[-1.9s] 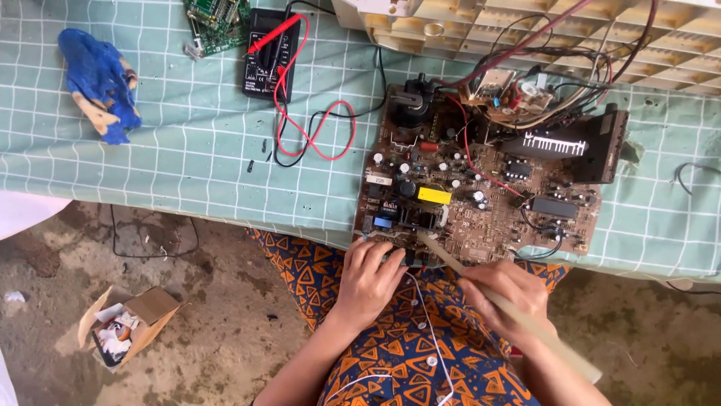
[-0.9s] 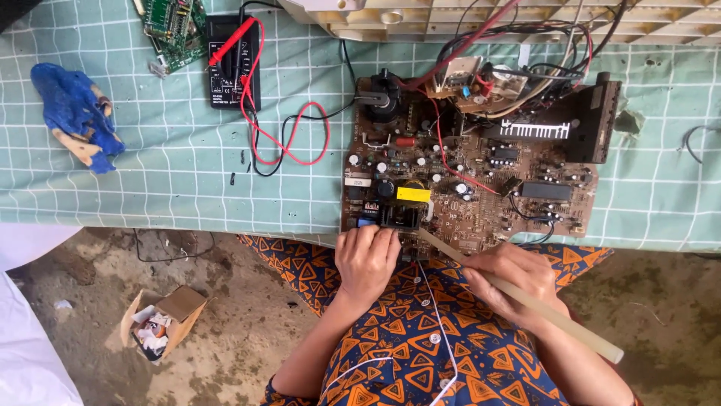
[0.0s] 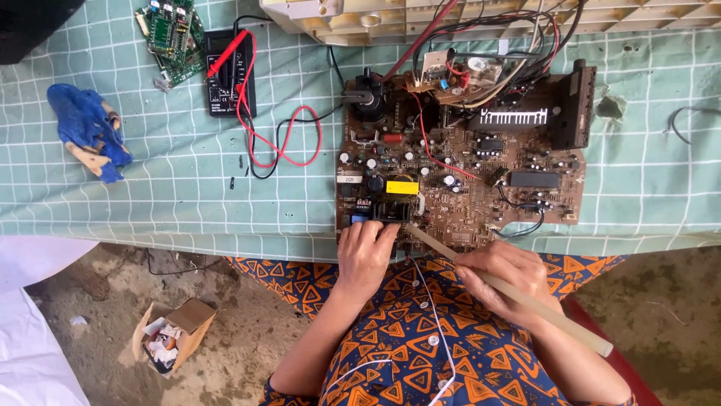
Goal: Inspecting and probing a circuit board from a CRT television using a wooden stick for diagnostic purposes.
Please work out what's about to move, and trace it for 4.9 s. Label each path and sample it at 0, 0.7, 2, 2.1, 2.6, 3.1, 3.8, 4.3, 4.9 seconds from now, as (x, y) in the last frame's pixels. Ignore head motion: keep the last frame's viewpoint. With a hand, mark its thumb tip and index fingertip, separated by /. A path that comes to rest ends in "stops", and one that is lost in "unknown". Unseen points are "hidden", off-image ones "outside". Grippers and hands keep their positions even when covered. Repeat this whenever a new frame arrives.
long translucent beige stick: (508, 289) (510, 291) (504, 284) (505, 284) (502, 282) (493, 287) (490, 289) (509, 289) (501, 290)
left hand: (392, 228)/(395, 227) (392, 230)/(394, 229) (395, 230)/(398, 230) (394, 231)/(396, 229) (389, 233)/(383, 230) (355, 230)/(350, 222) (355, 232)/(350, 222) (358, 226)/(352, 217) (357, 221)/(351, 210)
right hand: (462, 266)/(459, 260) (464, 269)/(461, 261) (459, 264)/(456, 257) (460, 264)/(457, 257) (458, 263)/(455, 258) (444, 270)/(446, 265) (440, 264)/(445, 260) (453, 267)/(459, 268) (452, 265)/(453, 261)

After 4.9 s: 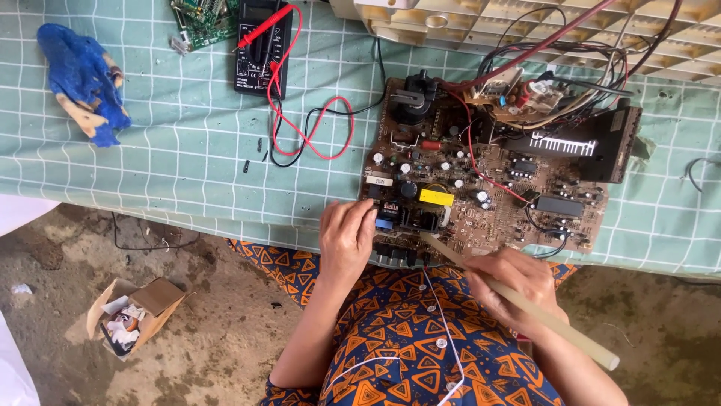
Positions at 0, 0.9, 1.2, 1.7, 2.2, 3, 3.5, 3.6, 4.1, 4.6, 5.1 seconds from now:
long translucent beige stick: (519, 299) (527, 298) (522, 296) (578, 288) (576, 284) (562, 288) (570, 283) (563, 282) (564, 283) (566, 274) (571, 274)
left hand: (374, 212)/(371, 201) (363, 216)/(359, 207) (376, 219)/(372, 210) (385, 221)/(378, 212) (386, 227)/(379, 218) (384, 225)/(379, 220) (383, 223)/(382, 217) (382, 223)/(383, 216) (389, 246)/(382, 216) (399, 251)/(383, 218) (403, 254)/(384, 217)
right hand: (470, 269)/(472, 265) (476, 264)/(481, 262) (474, 265)/(478, 260) (514, 263)/(520, 258) (518, 254)/(520, 255) (513, 262)/(516, 259) (521, 251)/(522, 250) (517, 249)/(519, 247) (514, 250)/(516, 238) (511, 241)/(519, 233) (515, 242)/(521, 234)

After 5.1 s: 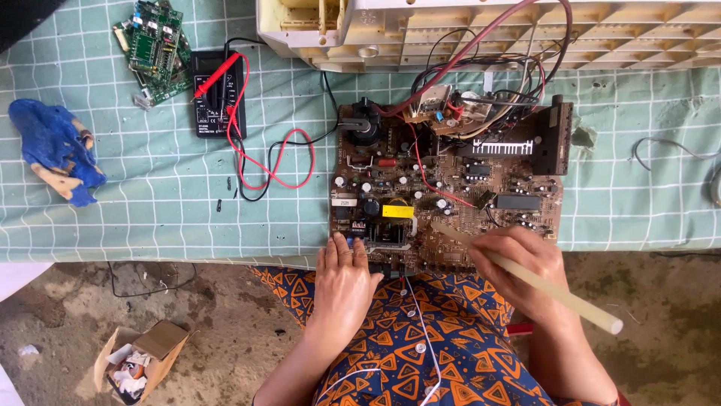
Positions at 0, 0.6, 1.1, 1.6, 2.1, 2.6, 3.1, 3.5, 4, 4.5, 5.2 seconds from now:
long translucent beige stick: (526, 276) (520, 282) (472, 297) (447, 291) (444, 293) (443, 294) (451, 288) (477, 283) (461, 294) (451, 297) (447, 287)
right hand: (473, 250)/(477, 243) (469, 257)/(471, 245) (428, 270)/(428, 256) (414, 273)/(411, 261) (408, 269)/(408, 260) (407, 269)/(405, 260) (410, 265)/(411, 254) (431, 257)/(437, 250) (422, 268)/(422, 261) (414, 275)/(408, 264) (410, 264)/(412, 256)

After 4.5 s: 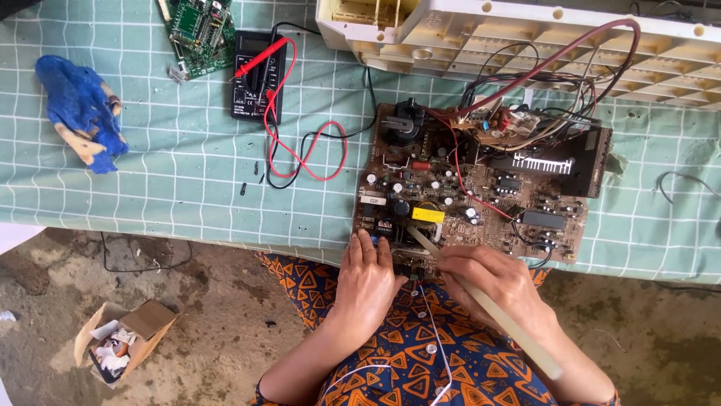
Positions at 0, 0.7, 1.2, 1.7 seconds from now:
long translucent beige stick: (484, 301) (478, 291) (504, 293) (481, 286)
right hand: (446, 276)/(444, 264) (440, 265)/(444, 257) (453, 262)/(463, 261) (441, 262)/(446, 253)

